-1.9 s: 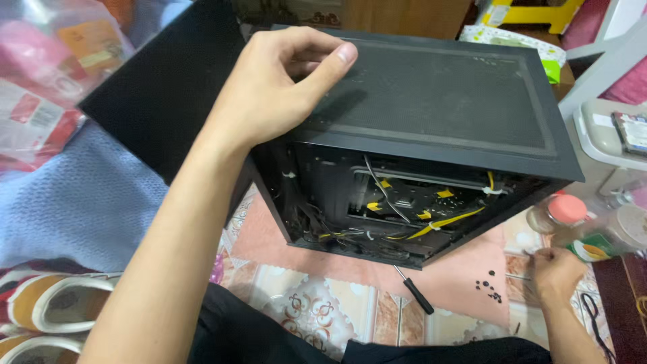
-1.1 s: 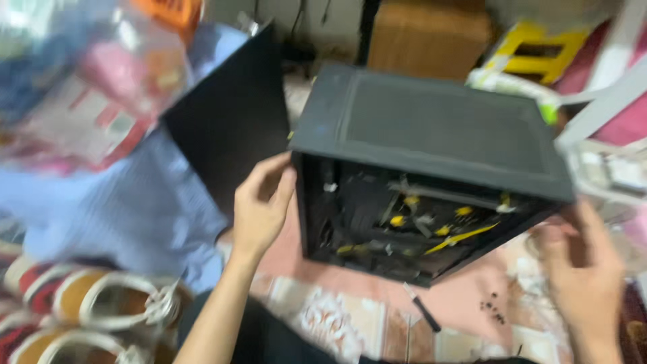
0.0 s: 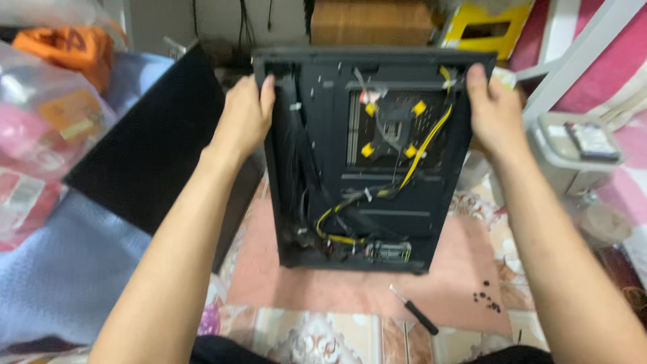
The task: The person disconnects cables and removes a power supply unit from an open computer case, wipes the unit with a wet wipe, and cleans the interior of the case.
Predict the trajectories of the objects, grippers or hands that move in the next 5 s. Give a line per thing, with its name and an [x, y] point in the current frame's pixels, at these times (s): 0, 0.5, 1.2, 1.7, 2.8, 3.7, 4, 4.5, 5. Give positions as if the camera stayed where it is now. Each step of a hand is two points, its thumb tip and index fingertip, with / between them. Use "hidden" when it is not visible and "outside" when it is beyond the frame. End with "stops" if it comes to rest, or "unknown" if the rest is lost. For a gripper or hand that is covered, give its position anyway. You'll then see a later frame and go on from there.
left hand: [272, 79]/[268, 91] [269, 88]/[269, 92] [307, 232]/[309, 228] [349, 236]/[348, 234] [337, 233]/[343, 231] [358, 266]/[354, 249] [362, 272]/[359, 253] [368, 275]/[349, 236] [366, 273]/[361, 241]
right hand: [475, 71]/[465, 86] [467, 68]/[471, 90] [400, 238]/[402, 230] [358, 244]/[352, 237] [359, 264]/[351, 250] [406, 281]/[404, 273] [413, 277]/[412, 261] [413, 260]/[417, 237] [406, 240]/[399, 239]

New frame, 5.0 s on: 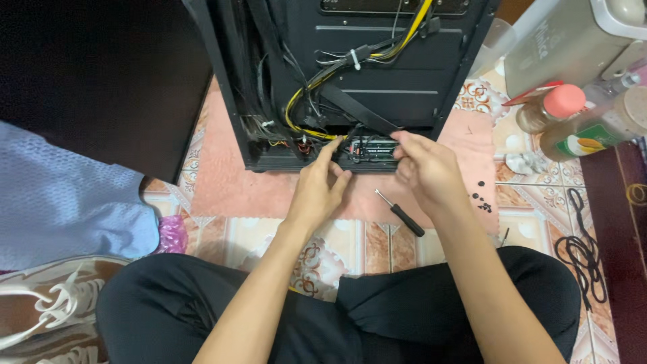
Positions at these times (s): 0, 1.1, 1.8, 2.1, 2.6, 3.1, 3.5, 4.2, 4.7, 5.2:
left hand: [350, 177]/[344, 139] [299, 163]/[296, 159] [277, 162]/[267, 149] [267, 163]/[265, 145] [280, 162]/[278, 147] [275, 158]/[262, 146] [272, 153]/[267, 140] [256, 140]/[259, 138] [249, 146]/[258, 135] [267, 139]/[270, 141]
right hand: [402, 135]/[392, 134] [363, 170]/[356, 165] [359, 183]/[354, 179] [358, 186]/[353, 182] [350, 189]/[344, 184] [349, 192]/[342, 187] [354, 194]/[345, 191] stops

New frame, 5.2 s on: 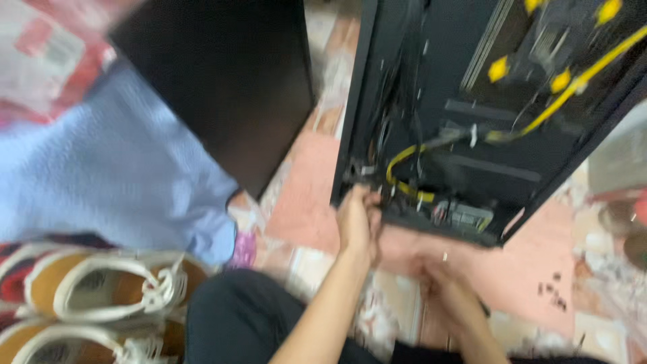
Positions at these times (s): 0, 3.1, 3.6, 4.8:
left hand: [367, 186]/[369, 188] [381, 348]/[389, 302] [441, 244]/[429, 216] [455, 252]/[433, 212]
right hand: [426, 257]/[418, 251] [479, 229]/[499, 215] [481, 238]/[497, 223] [480, 251]/[495, 225]

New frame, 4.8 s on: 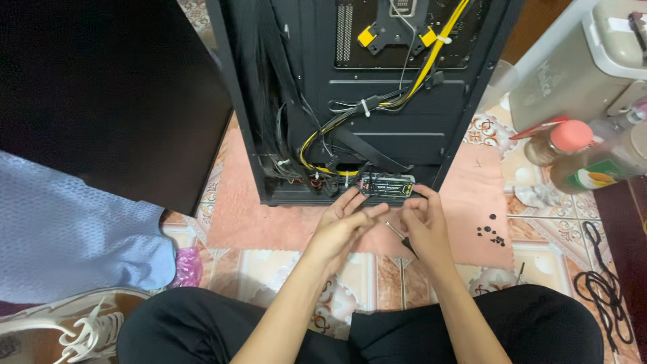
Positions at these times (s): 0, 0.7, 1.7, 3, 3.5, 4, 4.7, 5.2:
black computer case: [359, 75] [359, 75] [359, 75] [359, 75] [359, 75] [359, 75] [372, 52] [363, 56]
small black fan controller hub: [388, 185] [389, 187] [386, 188] [358, 177] [369, 176] [375, 173] [385, 178] [387, 180]
left hand: [372, 225]/[355, 188] [375, 221]/[359, 192] [375, 222]/[361, 193] [348, 179]/[350, 191] [360, 173]/[359, 188] [362, 167]/[348, 184] [363, 175]/[349, 189] [360, 174]/[352, 188]
right hand: [403, 215]/[413, 187] [402, 213]/[412, 191] [404, 205]/[416, 190] [370, 200]/[373, 215] [378, 204]/[379, 203] outside outside outside

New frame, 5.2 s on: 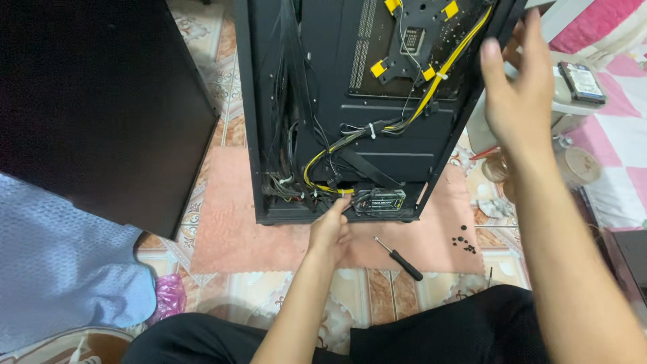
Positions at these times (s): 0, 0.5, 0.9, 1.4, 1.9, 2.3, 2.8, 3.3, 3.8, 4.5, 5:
small black fan controller hub: [380, 201] [378, 202] [376, 203] [376, 206] [378, 207] [378, 207] [373, 216] [346, 222] [345, 226] [343, 228] [337, 226]
left hand: [350, 195]/[342, 208] [345, 194]/[348, 210] [346, 194]/[346, 209] [345, 196]/[347, 209] [346, 196]/[345, 210] [346, 194]/[345, 211] [346, 195]/[344, 212] [338, 197]/[337, 210] [325, 203]/[351, 204] [323, 204]/[340, 207] [319, 207]/[340, 210]
right hand: [484, 58]/[523, 19] [402, 209]/[407, 193] [404, 196]/[398, 190] [403, 187]/[402, 198] [404, 188]/[402, 200] [405, 188]/[402, 205] [398, 195]/[397, 222] [371, 229]/[357, 232] [352, 252]/[344, 256] [348, 252]/[355, 239] [340, 247]/[344, 234]

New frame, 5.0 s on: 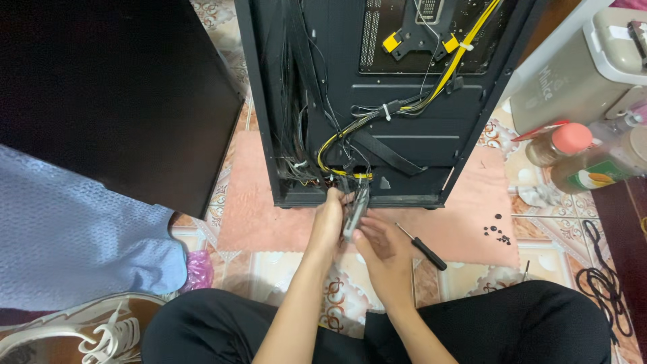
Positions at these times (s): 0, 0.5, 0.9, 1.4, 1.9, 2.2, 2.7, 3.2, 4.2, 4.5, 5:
small black fan controller hub: [356, 212] [357, 214] [386, 212] [373, 212] [365, 214] [369, 212] [365, 207] [354, 211] [339, 199] [344, 203] [347, 203]
left hand: [338, 193]/[360, 196] [347, 198]/[341, 216] [366, 208]/[368, 205] [360, 188]/[357, 183] [361, 187]/[360, 186] [360, 184]/[358, 186] [359, 187]/[359, 186] [351, 187]/[359, 194] [333, 209]/[322, 199] [342, 218]/[330, 210] [345, 216]/[335, 205]
right hand: [357, 234]/[362, 221] [358, 230]/[362, 217] [379, 221]/[388, 209] [366, 234]/[377, 215] [351, 239]/[367, 216] [359, 235]/[374, 210] [361, 236]/[369, 212] [351, 238]/[358, 212] [398, 211]/[396, 201] [441, 191]/[467, 181] [447, 175]/[456, 171]

